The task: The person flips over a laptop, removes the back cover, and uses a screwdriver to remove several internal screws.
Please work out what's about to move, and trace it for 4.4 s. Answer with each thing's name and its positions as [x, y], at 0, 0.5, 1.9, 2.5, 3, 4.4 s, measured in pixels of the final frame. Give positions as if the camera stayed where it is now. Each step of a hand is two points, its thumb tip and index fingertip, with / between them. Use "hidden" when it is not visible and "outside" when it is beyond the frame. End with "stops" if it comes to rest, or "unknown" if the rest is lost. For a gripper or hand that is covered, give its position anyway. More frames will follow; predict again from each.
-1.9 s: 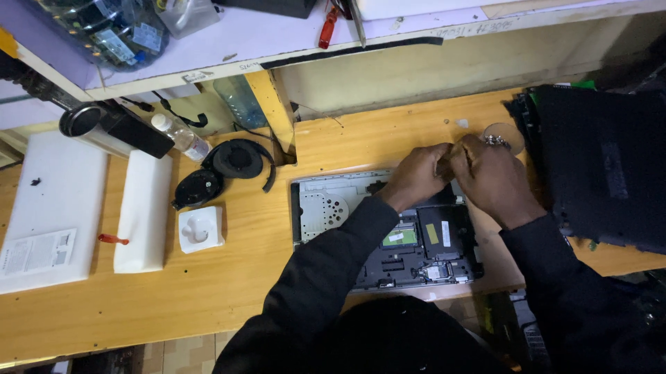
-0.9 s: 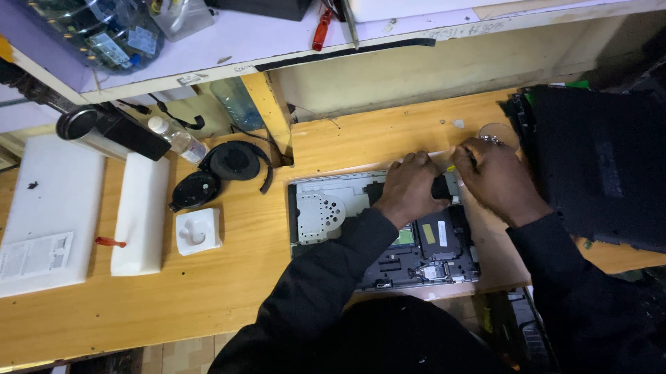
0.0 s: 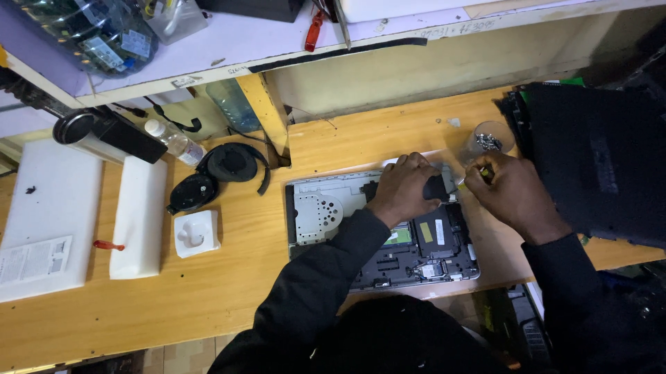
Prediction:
yellow-handled screwdriver: [473, 175] [475, 175] [459, 189] stops
flat black laptop battery: [430, 188] [431, 189] [428, 189] [408, 192] [404, 192] [412, 191]
left hand: [440, 204]/[438, 172] [440, 205]/[439, 173] [436, 208]/[431, 169] [389, 217]/[389, 181] [376, 219]/[386, 182] [400, 222]/[389, 189]
right hand: [471, 174]/[472, 176] [470, 176]/[473, 182] [460, 172]/[457, 157] [459, 172]/[460, 156] [462, 181]/[458, 168] [468, 173]/[462, 166]

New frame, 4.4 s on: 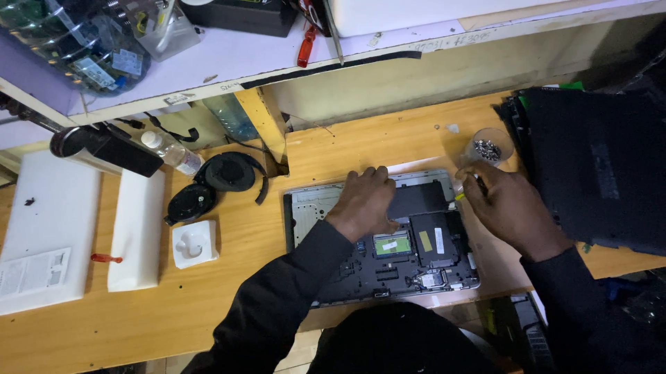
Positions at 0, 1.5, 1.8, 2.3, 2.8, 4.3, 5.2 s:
yellow-handled screwdriver: [460, 195] [405, 243] [404, 244] [405, 244] [455, 197] [412, 171] [413, 175]
left hand: [399, 230]/[387, 197] [384, 220]/[392, 188] [388, 235]/[391, 187] [390, 234]/[391, 189] [391, 235]/[385, 192] [388, 232]/[386, 191] [388, 229]/[387, 189]
right hand: [466, 181]/[460, 174] [422, 278]/[407, 247] [411, 286]/[408, 251] [411, 285]/[410, 250] [471, 189]/[467, 192] [413, 158]/[420, 163] [410, 167]/[419, 167]

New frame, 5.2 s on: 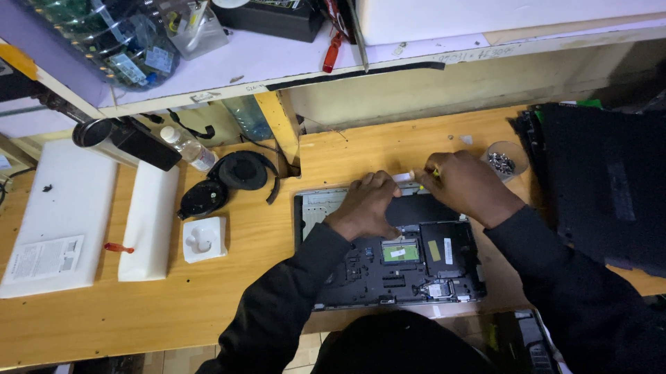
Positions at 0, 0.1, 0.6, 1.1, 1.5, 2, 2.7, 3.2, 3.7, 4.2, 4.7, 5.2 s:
yellow-handled screwdriver: [425, 184] [424, 185] [424, 177] [423, 169] [419, 183] [421, 181] [421, 181] [426, 173] [428, 171] [428, 178] [448, 226] [441, 224]
right hand: [423, 176]/[432, 177] [426, 169]/[442, 177] [418, 179]/[419, 168] [414, 176]/[416, 164] [419, 168]/[416, 169] [420, 170]/[417, 171] [421, 166]/[420, 172] [419, 175]/[420, 168] [418, 177]/[419, 171] [433, 162]/[431, 166] [465, 215]/[463, 220] [458, 217]/[454, 222]

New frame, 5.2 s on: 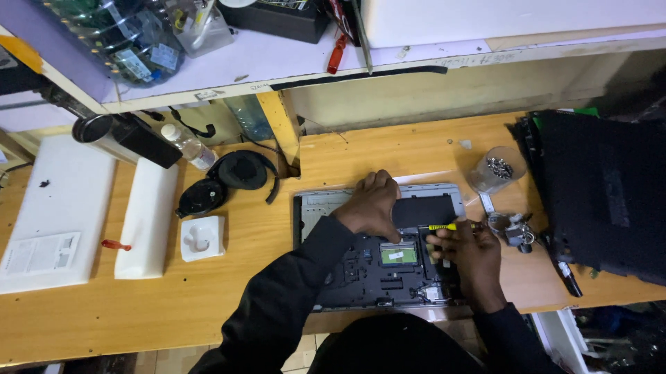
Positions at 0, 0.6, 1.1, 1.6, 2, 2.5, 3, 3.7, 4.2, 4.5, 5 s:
yellow-handled screwdriver: [441, 226] [440, 226] [444, 226] [464, 225] [466, 223] [483, 203] [474, 226] [469, 231] [461, 241] stops
flat black laptop battery: [418, 211] [417, 210] [423, 208] [421, 174] [446, 158] [440, 155] stops
left hand: [397, 242]/[396, 203] [404, 241]/[402, 198] [421, 238]/[405, 197] [416, 204]/[401, 166] [441, 181]/[430, 147] [436, 208]/[433, 196] [433, 269]/[427, 226] [438, 275]/[440, 230] [436, 279]/[434, 231] [435, 283]/[435, 234] [435, 269]/[438, 232]
right hand: [458, 219]/[454, 225] [457, 221]/[450, 223] [458, 222]/[453, 224] [483, 221]/[475, 223] [484, 218]/[476, 219] [501, 189]/[491, 196] [488, 200]/[481, 213] [458, 222]/[468, 241] [448, 235]/[458, 240] [447, 236]/[456, 237] [447, 235]/[457, 234]

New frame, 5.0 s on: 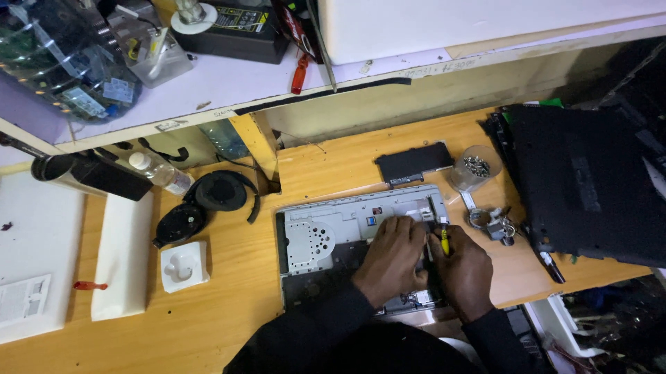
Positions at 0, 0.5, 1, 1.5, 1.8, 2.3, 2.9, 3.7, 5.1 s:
yellow-handled screwdriver: [444, 243] [466, 227] [471, 203] [476, 201] [478, 205] [480, 207] [475, 207] [474, 211] [446, 251]
black hard drive with stickers: [426, 255] [425, 237] [438, 184] [446, 189] [449, 191] [454, 185] [452, 185] [437, 153] [442, 156]
white-labelled M.2 SSD stick: [468, 201] [468, 201] hidden hidden hidden hidden hidden hidden [423, 252]
left hand: [423, 273]/[423, 236] [423, 266]/[421, 230] [442, 209]/[431, 174] [449, 214]/[444, 181] [451, 216]/[459, 175] [458, 207]/[455, 174] [460, 203]/[457, 170] [438, 175]/[424, 142] [416, 253]/[418, 246]
right hand: [432, 238]/[442, 236] [454, 221]/[460, 227] [456, 206]/[472, 212] [465, 208]/[481, 213] [461, 212]/[476, 221] [469, 218]/[480, 222] [464, 215]/[477, 220] [460, 214]/[469, 216] [420, 263]/[427, 262]

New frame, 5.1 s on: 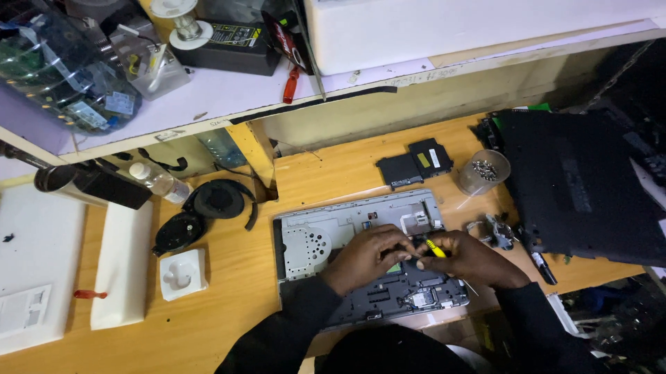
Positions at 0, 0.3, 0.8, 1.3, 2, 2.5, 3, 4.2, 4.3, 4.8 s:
yellow-handled screwdriver: [437, 250] [434, 251] [448, 212] [450, 219] [450, 221] [450, 220] [447, 222] [443, 240] [444, 240] [495, 186]
white-labelled M.2 SSD stick: [414, 252] [412, 258] [424, 273] stops
left hand: [408, 253]/[409, 247] [407, 265]/[404, 255] [423, 283]/[418, 281] [423, 281]/[418, 280] [422, 280]/[419, 279] [419, 281]/[416, 279] [422, 282]/[418, 279] [418, 283]/[415, 271] [417, 280]/[414, 273] [418, 277]/[414, 272]
right hand: [412, 263]/[418, 263] [410, 266]/[416, 262] [435, 212]/[432, 227] [437, 215]/[438, 239] [432, 214]/[434, 237] [430, 215]/[433, 238] [430, 220]/[432, 236] [428, 241]/[431, 250] [430, 239]/[431, 249] [478, 185]/[497, 173]

